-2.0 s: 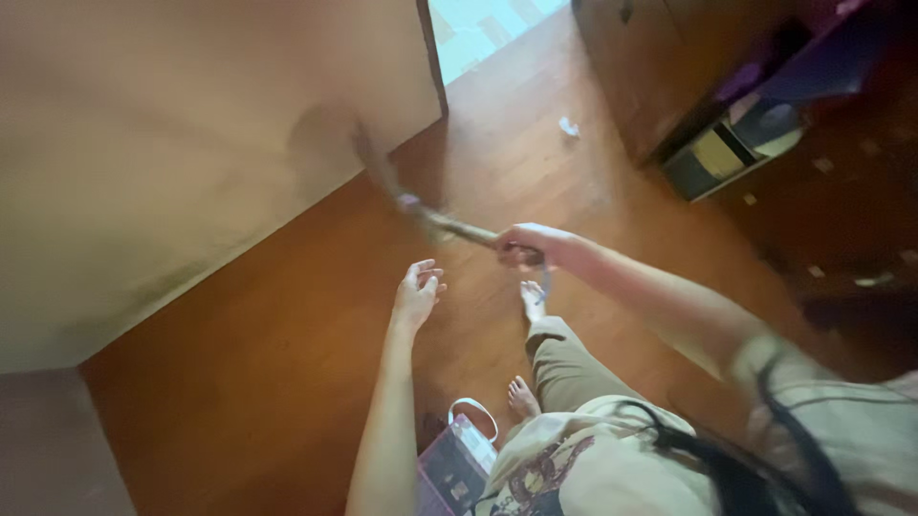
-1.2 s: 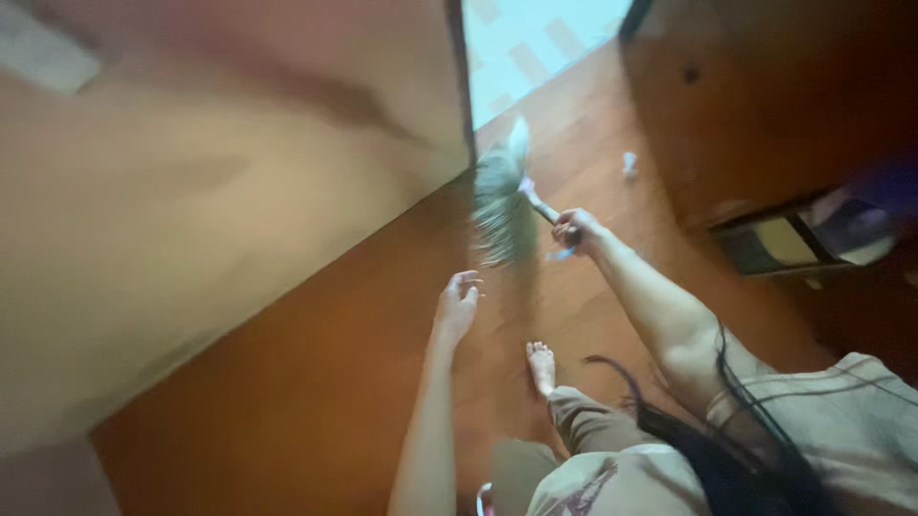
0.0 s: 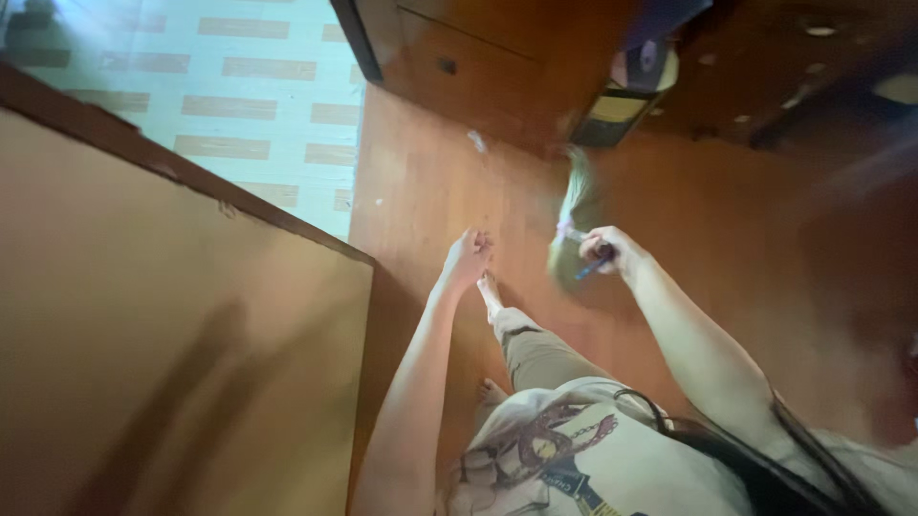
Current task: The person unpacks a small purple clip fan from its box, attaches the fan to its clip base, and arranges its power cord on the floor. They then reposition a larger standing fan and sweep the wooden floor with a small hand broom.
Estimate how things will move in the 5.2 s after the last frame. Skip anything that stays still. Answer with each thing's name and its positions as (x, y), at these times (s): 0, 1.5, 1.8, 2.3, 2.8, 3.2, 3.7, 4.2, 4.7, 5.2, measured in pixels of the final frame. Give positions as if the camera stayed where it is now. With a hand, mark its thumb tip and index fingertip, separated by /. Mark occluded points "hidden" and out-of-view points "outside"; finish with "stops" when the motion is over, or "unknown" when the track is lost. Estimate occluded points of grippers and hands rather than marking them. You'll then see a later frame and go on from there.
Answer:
small straw hand broom: (572, 234) (407, 65) (386, 103) (379, 70) (531, 244) (374, 252) (515, 382) (575, 476) (524, 284) (669, 386)
left hand: (490, 246)/(485, 241) (399, 152)/(400, 138) (397, 159)/(396, 146) (424, 170)/(428, 159) (424, 222)/(430, 217) (459, 253)/(467, 248) (545, 371)/(561, 367) (562, 377)/(580, 379) (547, 303)/(562, 304) (578, 310)/(594, 313)
right hand: (578, 234)/(572, 235) (466, 142)/(468, 137) (415, 129)/(416, 130) (469, 134)/(467, 133) (485, 275)/(488, 279) (469, 309)/(455, 313) (561, 507)/(548, 498) (504, 445)/(496, 437) (538, 418)/(536, 411) (618, 381)/(620, 386)

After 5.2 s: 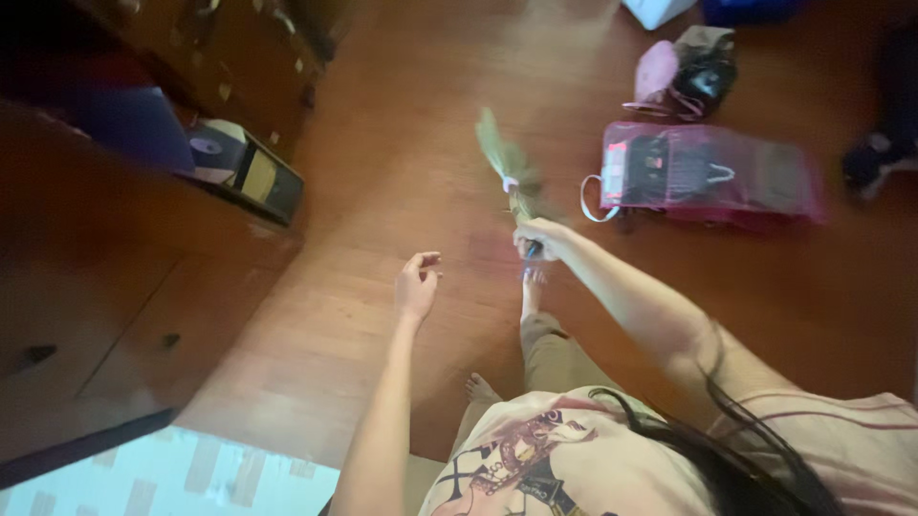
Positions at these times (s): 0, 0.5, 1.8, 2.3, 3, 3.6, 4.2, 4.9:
small straw hand broom: (515, 198) (461, 140) outside outside outside outside outside outside
left hand: (430, 271)/(436, 256) (501, 134)/(507, 119) outside outside outside outside outside outside
right hand: (507, 241)/(511, 241) (596, 158)/(594, 159) outside outside outside outside outside outside

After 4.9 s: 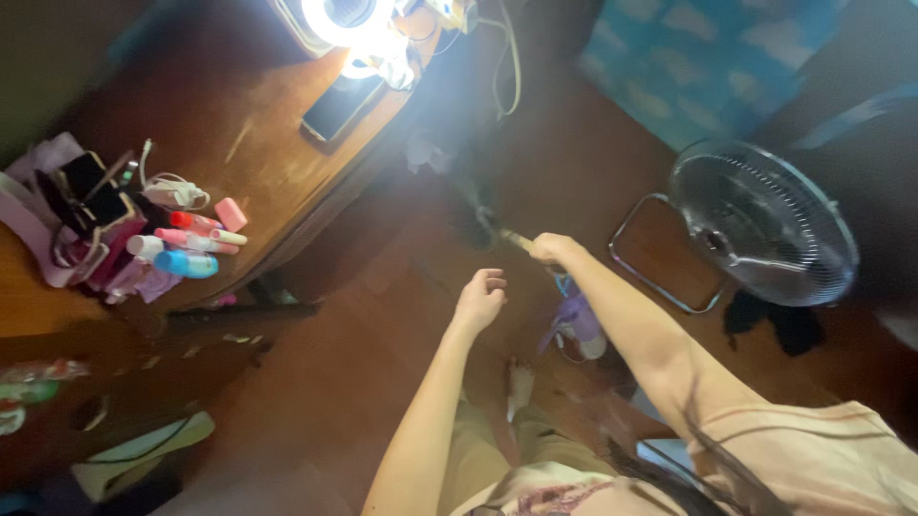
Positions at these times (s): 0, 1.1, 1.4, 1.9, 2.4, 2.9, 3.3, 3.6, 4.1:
small straw hand broom: (496, 228) (521, 230) (527, 219) (511, 224) (490, 177) (481, 184) (481, 218) (471, 235) (486, 174)
left hand: (498, 291)/(499, 272) (511, 290)/(509, 272) (521, 282)/(521, 263) (502, 291)/(504, 271) (476, 283)/(481, 265) (446, 307)/(449, 289) (450, 303)/(448, 284) (461, 299)/(459, 280) (496, 305)/(491, 287)
right hand: (527, 252)/(540, 264) (571, 272)/(570, 280) (575, 283)/(573, 297) (552, 285)/(554, 290) (520, 270)/(521, 273) (501, 239)/(497, 253) (506, 241)/(513, 250) (549, 254)/(541, 252) (557, 198)/(556, 196)

